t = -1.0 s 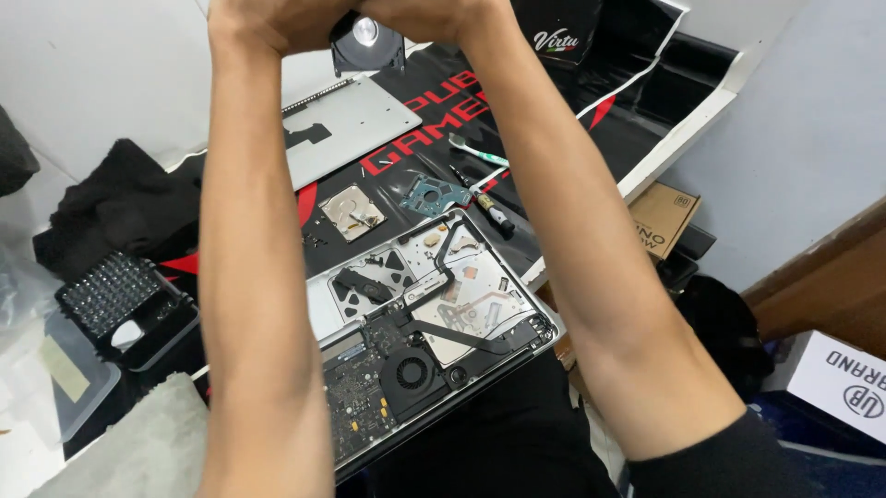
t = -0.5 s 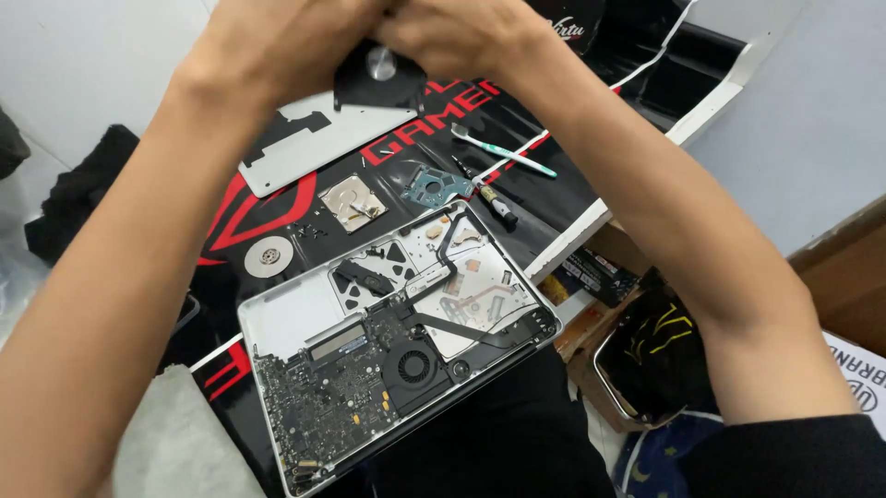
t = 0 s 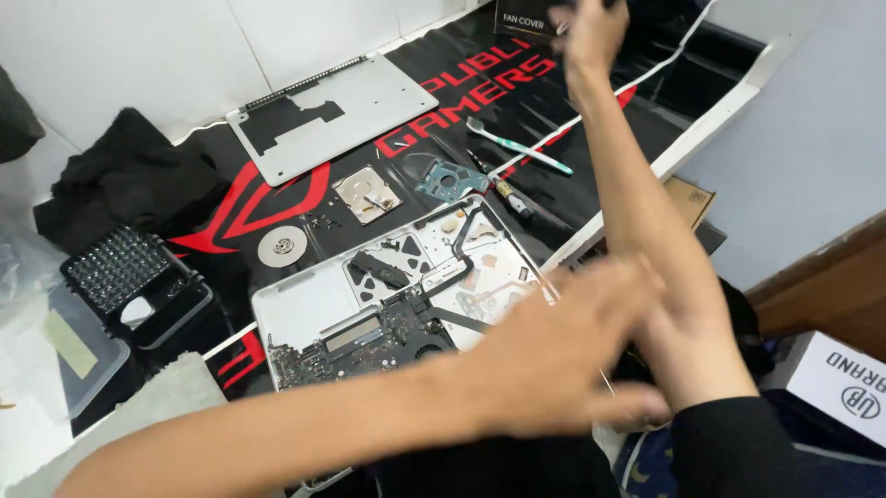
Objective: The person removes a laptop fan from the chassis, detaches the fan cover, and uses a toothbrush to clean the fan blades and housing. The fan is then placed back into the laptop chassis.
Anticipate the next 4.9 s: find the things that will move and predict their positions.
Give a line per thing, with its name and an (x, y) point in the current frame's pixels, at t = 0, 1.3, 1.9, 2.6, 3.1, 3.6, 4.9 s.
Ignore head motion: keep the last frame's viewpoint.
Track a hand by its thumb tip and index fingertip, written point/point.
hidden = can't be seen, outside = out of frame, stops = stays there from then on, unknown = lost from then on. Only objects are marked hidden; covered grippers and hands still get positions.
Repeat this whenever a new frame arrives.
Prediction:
black drive-like fan housing with silver hub: (581, 7) (638, 118) (638, 121) (641, 119) (632, 123) (629, 119) (373, 368)
left hand: (664, 406)/(659, 290) (725, 470)/(665, 369) (721, 492)/(669, 387) outside/(682, 450) (670, 482)/(673, 398) outside/(684, 464) (333, 320)/(424, 391)
right hand: outside (626, 97)/(624, 96) (629, 99)/(626, 98) (633, 100)/(625, 102) (625, 104)/(625, 104) (624, 101)/(624, 100) (377, 329)/(351, 327)

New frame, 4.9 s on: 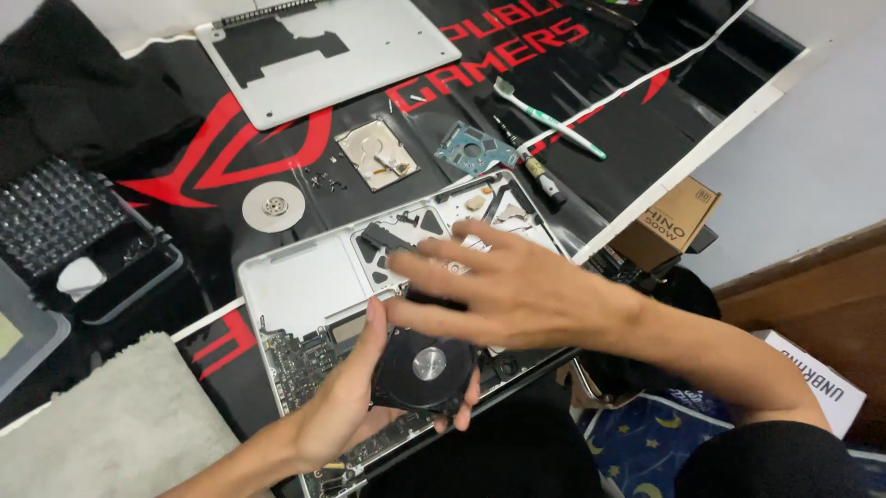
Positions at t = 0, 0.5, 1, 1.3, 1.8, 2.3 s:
black drive-like fan housing with silver hub: (426, 354) (414, 327) stops
green and white toothbrush: (550, 120) (550, 120) (550, 120) (550, 115) (539, 269) (532, 293)
left hand: (382, 293)/(481, 382) (365, 285)/(483, 315) (365, 280)/(480, 315) (367, 280)/(479, 315) (370, 283)/(479, 318) (370, 286)/(466, 335)
right hand: (423, 306)/(397, 303) (523, 161)/(529, 154) (547, 156)/(546, 146) (561, 127)/(559, 122) (588, 246)/(542, 267) (603, 251)/(525, 292)

